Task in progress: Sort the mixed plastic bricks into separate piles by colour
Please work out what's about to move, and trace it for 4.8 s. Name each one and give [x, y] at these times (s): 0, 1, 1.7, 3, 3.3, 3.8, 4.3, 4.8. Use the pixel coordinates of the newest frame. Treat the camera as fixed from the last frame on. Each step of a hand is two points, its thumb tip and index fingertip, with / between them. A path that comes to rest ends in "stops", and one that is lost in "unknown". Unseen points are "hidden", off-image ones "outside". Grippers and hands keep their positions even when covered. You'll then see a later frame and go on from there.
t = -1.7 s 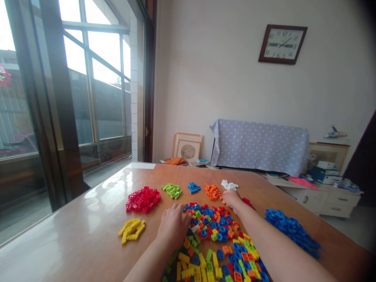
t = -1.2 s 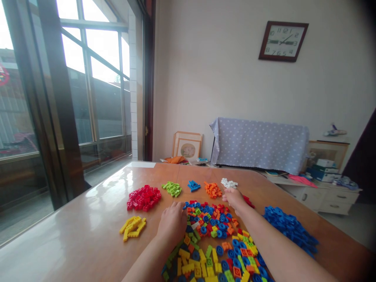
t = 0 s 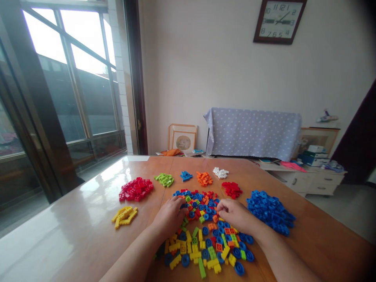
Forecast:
left hand: [187, 209]/[188, 205] [199, 219]/[203, 216] [203, 215]/[197, 213] [174, 195]/[176, 197] [174, 195]/[176, 197] [176, 200]/[178, 201] [183, 210]/[187, 209] [189, 217]/[195, 217]
right hand: [221, 213]/[220, 214] [209, 218]/[204, 215] [203, 218]/[199, 216] unknown

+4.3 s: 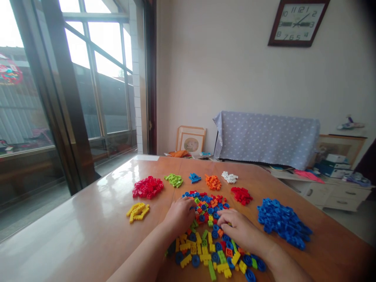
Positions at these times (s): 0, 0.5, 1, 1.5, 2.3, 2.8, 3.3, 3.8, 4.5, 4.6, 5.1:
left hand: [194, 211]/[198, 210] [200, 219]/[206, 219] [200, 220]/[204, 219] [200, 219]/[205, 220] [204, 218]/[204, 220] [200, 220]/[202, 220] unknown
right hand: [225, 226]/[218, 229] [217, 223]/[213, 223] [225, 224]/[219, 220] [222, 222]/[217, 219] [222, 223]/[219, 220] [221, 224]/[218, 219] [221, 224]/[219, 220] [222, 218]/[220, 216] [219, 219]/[215, 217] stops

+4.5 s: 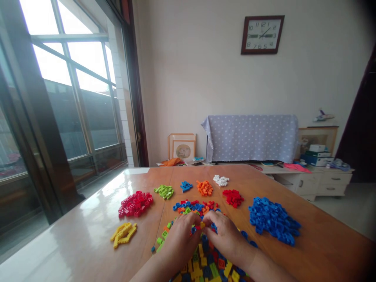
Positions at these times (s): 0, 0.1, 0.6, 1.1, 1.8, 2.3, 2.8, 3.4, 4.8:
small yellow brick: [202, 225] [201, 226] [201, 225] [201, 226] [194, 222] [173, 211] [119, 230] [106, 245] hidden
left hand: [198, 233]/[202, 228] [198, 233]/[202, 228] [197, 231]/[202, 228] [196, 233]/[200, 228] [192, 228]/[193, 226] [171, 215]/[172, 212] [116, 232]/[117, 228] [105, 251]/[106, 241] [186, 224]/[190, 219]
right hand: [208, 228]/[204, 227] [207, 230]/[204, 228] [206, 229]/[204, 227] [207, 230]/[203, 227] [210, 229]/[207, 232] [212, 226]/[209, 228] [214, 225]/[211, 229] [212, 225]/[209, 227] [217, 223]/[210, 224]

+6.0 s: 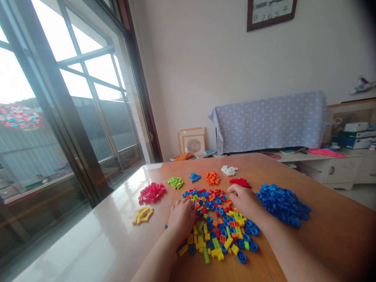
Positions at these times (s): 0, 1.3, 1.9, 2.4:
left hand: [193, 211]/[194, 212] [193, 209]/[195, 210] [193, 208]/[195, 208] [185, 208]/[189, 206]
right hand: [232, 194]/[229, 195] [240, 210]/[237, 211] [237, 209]/[234, 209] [235, 210]/[233, 211]

